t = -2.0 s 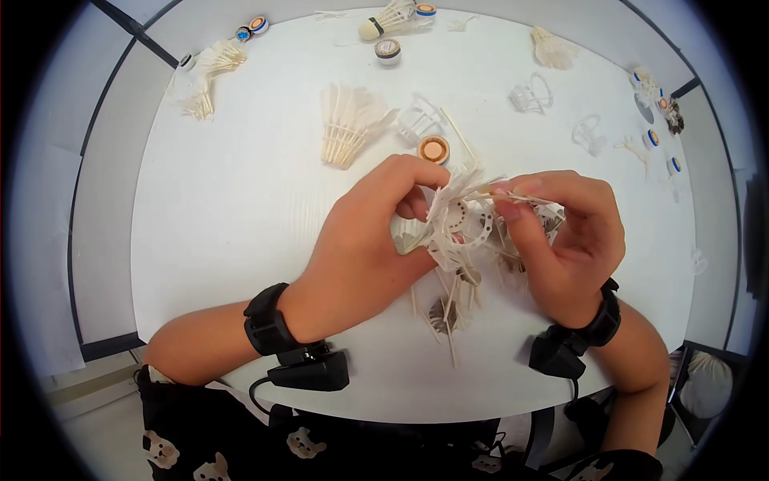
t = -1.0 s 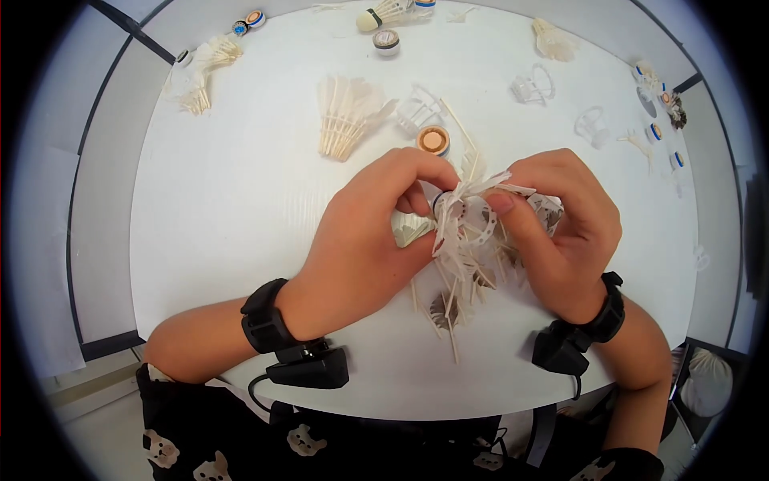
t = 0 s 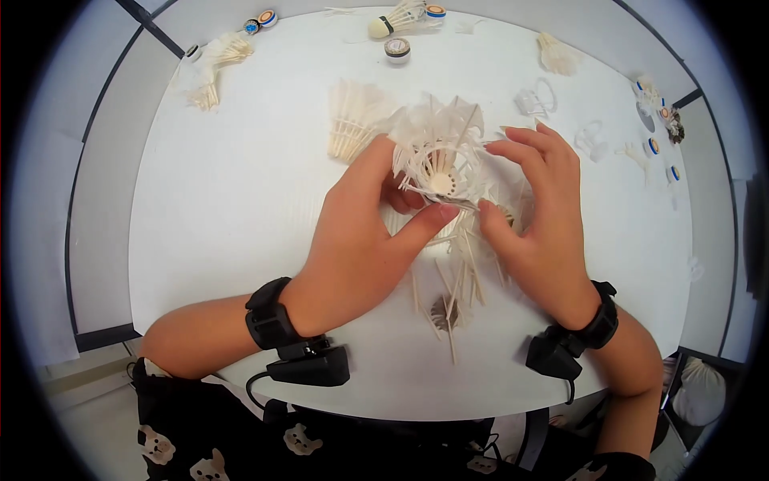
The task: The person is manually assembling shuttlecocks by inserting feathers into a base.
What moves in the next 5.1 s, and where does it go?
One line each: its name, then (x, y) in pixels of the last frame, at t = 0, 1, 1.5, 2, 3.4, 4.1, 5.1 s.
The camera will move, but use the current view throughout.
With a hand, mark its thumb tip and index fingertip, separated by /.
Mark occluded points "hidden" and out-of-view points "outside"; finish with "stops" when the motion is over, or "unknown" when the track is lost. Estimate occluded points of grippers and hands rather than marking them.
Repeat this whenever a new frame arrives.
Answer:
partly assembled shuttlecock with blue-banded base: (437, 159) (439, 154) (453, 167) (462, 193) (466, 206) (470, 211) (474, 160)
white feather: hidden (518, 169) (549, 175) (539, 202) (512, 197) (513, 201) hidden
left hand: (452, 210)/(425, 171) (456, 210)/(421, 178) (442, 218)/(425, 157) (431, 214)/(433, 165) (429, 217)/(458, 174) (426, 217)/(460, 178) (446, 214)/(442, 168)
right hand: (495, 204)/(498, 152) (510, 174)/(518, 161) (560, 186)/(561, 162) (554, 208)/(571, 189) (518, 211)/(537, 189) (519, 215)/(539, 191) (551, 190)/(577, 156)

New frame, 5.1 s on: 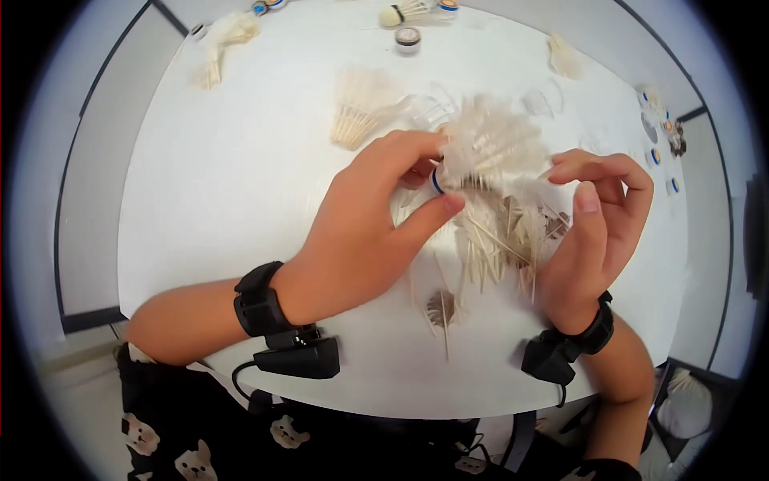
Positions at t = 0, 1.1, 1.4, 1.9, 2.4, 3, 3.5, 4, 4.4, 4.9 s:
partly assembled shuttlecock with blue-banded base: (481, 154) (446, 103) (448, 106) (474, 140) (480, 169) (482, 178) (487, 184) stops
white feather: hidden hidden (509, 174) (546, 150) (576, 167) (569, 226) (561, 229) (554, 207) (546, 195) (538, 189)
left hand: (449, 207)/(447, 160) (457, 168)/(434, 152) (454, 168)/(439, 150) (447, 188)/(438, 138) (444, 196)/(448, 142) (422, 207)/(453, 152) (429, 205)/(458, 160) (431, 204)/(458, 155) (437, 204)/(460, 156) (438, 204)/(462, 160)
right hand: (557, 190)/(585, 158) (490, 206)/(488, 196) (517, 180)/(521, 172) (546, 175)/(542, 155) (576, 186)/(573, 155) (533, 219)/(564, 196) (525, 222)/(556, 198) (527, 222)/(573, 189) (564, 212)/(551, 215) (551, 207)/(541, 220)

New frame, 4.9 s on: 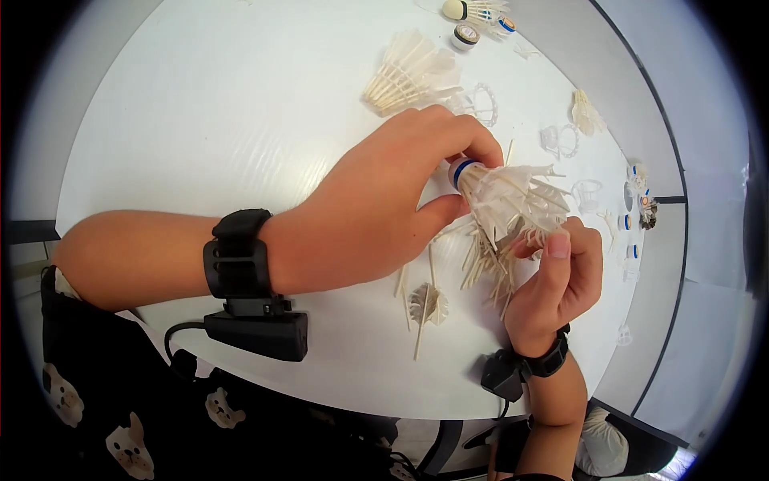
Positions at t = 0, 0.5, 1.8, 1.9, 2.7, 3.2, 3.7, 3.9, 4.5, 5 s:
partly assembled shuttlecock with blue-banded base: (505, 198) (506, 201) (505, 128) (505, 128) (511, 141) (514, 173) (502, 190) (504, 186) (491, 205) (490, 212)
white feather: hidden hidden (501, 209) (502, 209) (511, 207) (558, 207) (572, 223) (592, 247) (585, 263) (568, 241)
left hand: (446, 198)/(488, 165) (445, 201)/(487, 168) (482, 183)/(467, 150) (482, 183)/(467, 150) (480, 193)/(459, 160) (470, 204)/(483, 146) (459, 203)/(484, 161) (475, 201)/(482, 158) (463, 209)/(474, 169) (441, 215)/(468, 177)
right hand: (553, 234)/(537, 243) (545, 232)/(531, 242) (502, 221)/(501, 201) (504, 220)/(501, 199) (527, 207)/(516, 192) (568, 219)/(564, 187) (548, 237)/(571, 233) (561, 238)/(589, 218) (592, 286)/(602, 244) (554, 249)/(591, 242)

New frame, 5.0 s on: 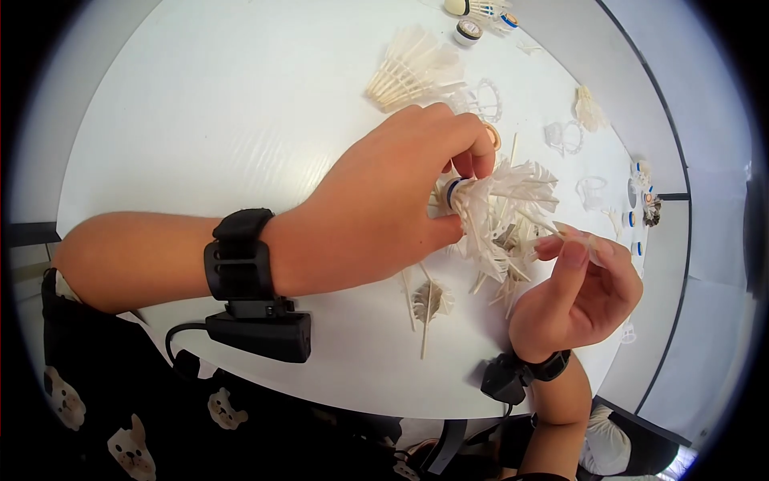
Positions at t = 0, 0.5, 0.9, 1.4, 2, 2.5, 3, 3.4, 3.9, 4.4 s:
partly assembled shuttlecock with blue-banded base: (495, 209) (493, 211) (495, 211) (492, 213) (477, 227) (464, 230) (466, 231) (464, 232) (486, 214) (472, 206)
white feather: (574, 238) (565, 234) (562, 232) (548, 225) (527, 229) (517, 212) (517, 207) (506, 216) (519, 205) (511, 193)
left hand: (445, 213)/(473, 173) (427, 207)/(471, 174) (442, 213)/(471, 176) (417, 205)/(471, 179) (448, 216)/(468, 185) (441, 222)/(466, 183) (445, 228)/(464, 185) (445, 221)/(468, 188) (461, 213)/(472, 177) (456, 217)/(465, 171)
right hand: (560, 246)/(597, 239) (555, 243)/(594, 232) (555, 240)/(589, 232) (546, 239)/(575, 227) (527, 234)/(546, 222) (518, 225)/(538, 204) (519, 226)/(540, 199) (508, 237)/(530, 207) (521, 222)/(542, 213) (515, 205)/(526, 196)

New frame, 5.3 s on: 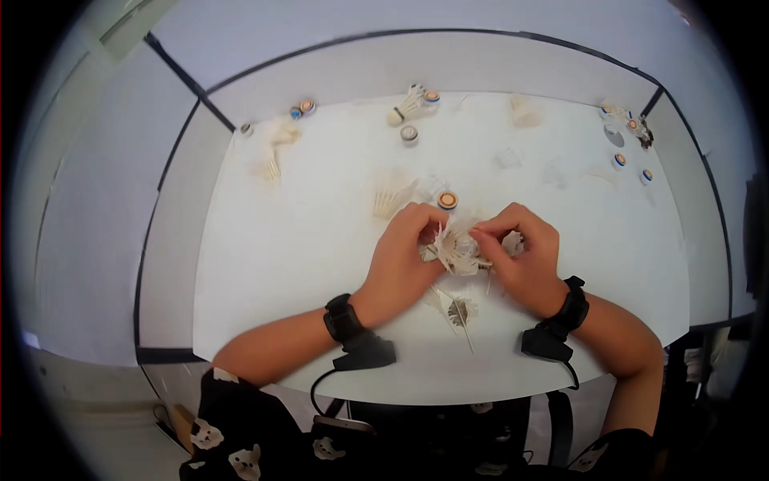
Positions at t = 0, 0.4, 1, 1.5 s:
partly assembled shuttlecock with blue-banded base: (457, 245) (467, 241) (462, 222) (459, 220)
left hand: (455, 256)/(444, 226) (456, 253)/(448, 225) (460, 250)/(449, 209) (467, 254)/(440, 204)
right hand: (478, 234)/(483, 228) (485, 228)/(493, 214) (491, 230)/(481, 199) (488, 229)/(483, 204)

